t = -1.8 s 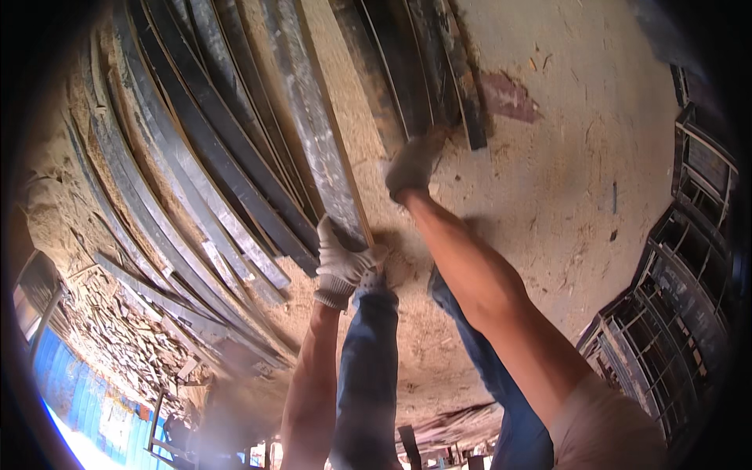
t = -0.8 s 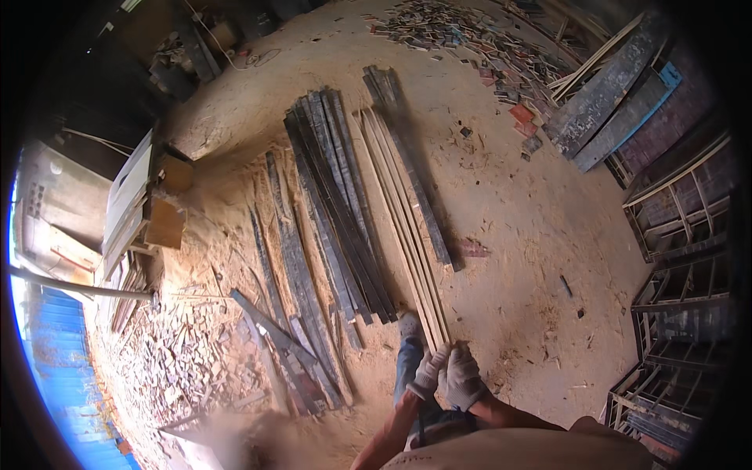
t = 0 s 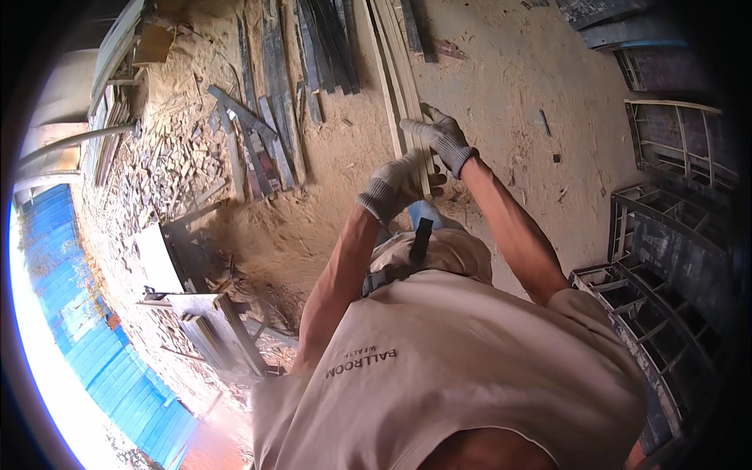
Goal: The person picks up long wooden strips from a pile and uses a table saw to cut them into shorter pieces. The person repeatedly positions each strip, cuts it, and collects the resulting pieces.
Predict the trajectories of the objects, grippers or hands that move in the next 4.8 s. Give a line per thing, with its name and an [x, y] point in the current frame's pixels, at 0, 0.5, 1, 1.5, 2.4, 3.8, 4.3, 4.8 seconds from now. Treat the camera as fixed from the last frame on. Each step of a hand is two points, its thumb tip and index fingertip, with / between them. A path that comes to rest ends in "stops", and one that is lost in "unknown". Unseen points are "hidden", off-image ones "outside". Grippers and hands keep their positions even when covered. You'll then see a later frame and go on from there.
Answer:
bundle of long plywood strips: [397, 70] [384, 147] [375, 209] [387, 227] [408, 236] [411, 256] [411, 253] [470, 218]
left hand: [413, 148]/[435, 155] [412, 247]/[427, 250] [403, 290]/[419, 290] [404, 294]/[424, 293] [426, 306]/[441, 303] [420, 318]/[443, 314] [430, 323]/[442, 321] [464, 276]/[471, 274]
right hand: [402, 124]/[417, 107] [403, 213]/[414, 194] [394, 270]/[398, 249] [401, 259]/[410, 235] [418, 260]/[432, 236] [425, 276]/[437, 248] [422, 288]/[430, 260] [489, 311]/[511, 290]

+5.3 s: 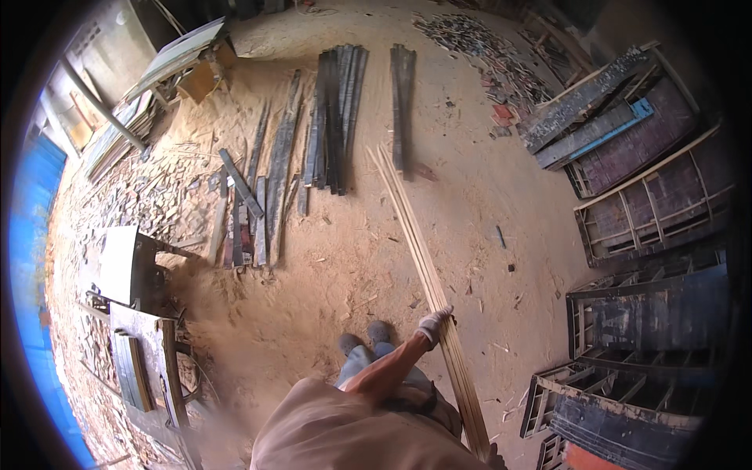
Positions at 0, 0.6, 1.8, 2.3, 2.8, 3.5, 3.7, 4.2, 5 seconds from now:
bundle of long plywood strips: [435, 294] [247, 217] [146, 360] [149, 382] stops
left hand: [451, 305]/[451, 311] [326, 265]/[319, 266] [145, 377]/[147, 368] [156, 368]/[134, 368] [170, 380]/[157, 374] [171, 378]/[155, 372] [170, 378]/[154, 372] stops
right hand: [472, 449]/[492, 434] [463, 350]/[471, 328] [151, 255]/[137, 254] [156, 327]/[152, 327] [159, 345]/[157, 343] stops

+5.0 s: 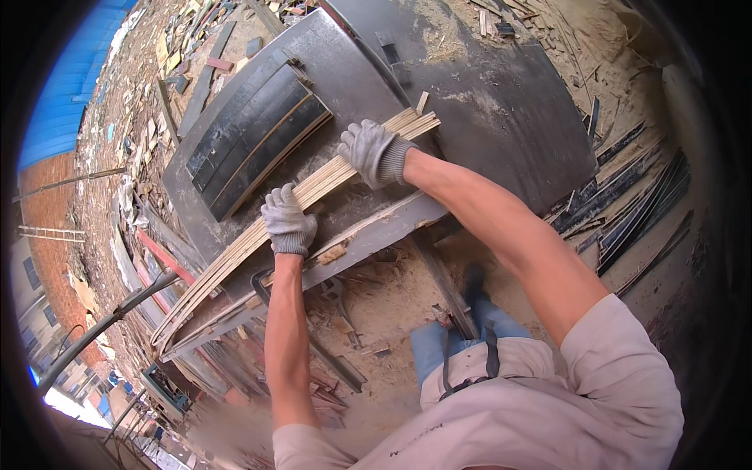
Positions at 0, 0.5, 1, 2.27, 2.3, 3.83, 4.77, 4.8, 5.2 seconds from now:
bundle of long plywood strips: [280, 214] [283, 202] [266, 260] [50, 247] [48, 250] [483, 221] [566, 182] [567, 184] [567, 201]
sliding saw table with fence: [291, 155] [303, 149] [292, 195] [261, 205] stops
left hand: [312, 206]/[291, 186] [308, 199]/[291, 182] [340, 229]/[313, 204] unknown
right hand: [362, 165]/[356, 152] [361, 162]/[356, 144] [384, 189]/[375, 172] [619, 372]/[657, 246] [595, 393]/[641, 278] [579, 79]/[576, 93] [649, 83]/[650, 92] [647, 84]/[648, 94] [647, 92]/[649, 102]

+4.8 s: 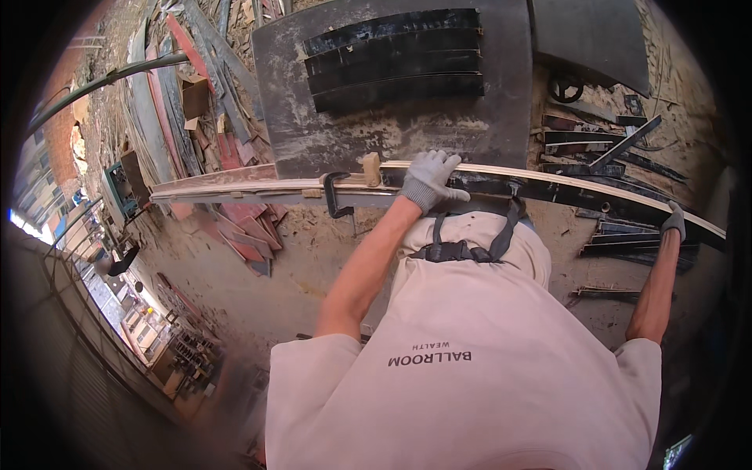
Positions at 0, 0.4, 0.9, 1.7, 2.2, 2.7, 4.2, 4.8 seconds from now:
bundle of long plywood strips: [564, 190] [556, 197] [542, 196] [557, 193] [550, 205] [547, 197] [594, 215] [602, 202]
sliding saw table with fence: [397, 112] [397, 112] [398, 112] [425, 115] [431, 126] [421, 123] [423, 128] [396, 109]
left hand: [467, 197]/[457, 159] [461, 186]/[455, 165] [458, 188]/[449, 168] [452, 182]/[446, 173] [452, 182]/[446, 173] [454, 185]/[453, 169] [452, 172]/[445, 162] [462, 190]/[453, 164]
right hand: [672, 198]/[667, 200] [667, 200]/[663, 202] [651, 202]/[648, 202] [640, 193]/[635, 196] [598, 216]/[634, 202] [600, 214]/[601, 197] [593, 219]/[595, 204] [595, 210]/[594, 194]

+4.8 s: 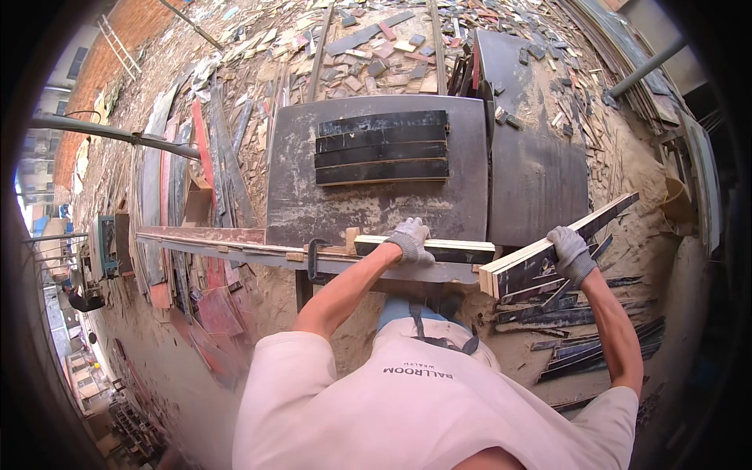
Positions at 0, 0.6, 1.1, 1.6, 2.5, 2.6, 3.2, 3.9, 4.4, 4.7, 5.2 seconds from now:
bundle of long plywood strips: [562, 244] [541, 164] [538, 170] [516, 178] [490, 222] [491, 237] [495, 256] [502, 263] [502, 270] [497, 269] [494, 269]
short black plywood strip bundle: [425, 249] [381, 209] [378, 193] [373, 167] stops
sliding saw table with fence: [378, 188] [374, 188] [374, 188] [374, 188] [374, 188] [374, 188] [374, 188] [389, 192] [398, 207] [399, 214] [399, 227]
left hand: [432, 259]/[424, 239] [375, 197]/[378, 211] [373, 191]/[378, 194] [381, 167]/[388, 186] [338, 220]/[341, 226] [371, 214]/[362, 228] [404, 253]/[404, 241] stops
right hand: [557, 256]/[552, 239] [546, 167]/[533, 154] [539, 175]/[530, 162] [515, 189]/[505, 174] [555, 220]/[548, 209] [570, 241]/[564, 231] [555, 261]/[550, 251] [548, 271]/[546, 258] stops

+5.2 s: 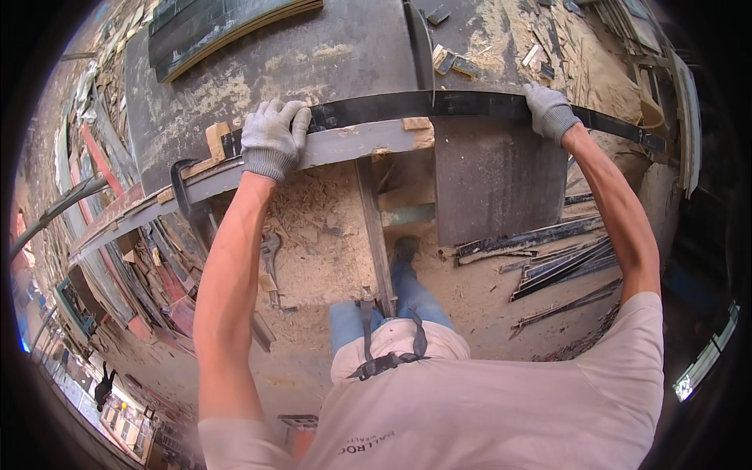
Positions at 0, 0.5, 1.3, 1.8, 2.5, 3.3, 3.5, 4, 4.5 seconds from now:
bundle of long plywood strips: [458, 103] [547, 164] [488, 4] outside outside [413, 72] [433, 92] [428, 107] [440, 101]
short black plywood strip bundle: hidden [328, 116] [242, 52] [253, 86] [235, 44] stops
sliding saw table with fence: [276, 65] [233, 59] outside outside outside outside outside outside outside
left hand: [306, 111]/[300, 107] [316, 110]/[306, 107] [255, 41]/[253, 55] [246, 68]/[261, 86] [246, 53]/[259, 67] [233, 99]/[242, 120] [276, 96]/[262, 123] [315, 120]/[309, 109] [317, 125]/[313, 105]
right hand: [539, 110]/[530, 95] [540, 173]/[530, 155] [485, 21]/outside [472, 3]/outside [376, 20]/[365, 14] [524, 73]/[514, 59] [539, 98]/[528, 86] [530, 106]/[515, 88] [523, 107]/[509, 92]

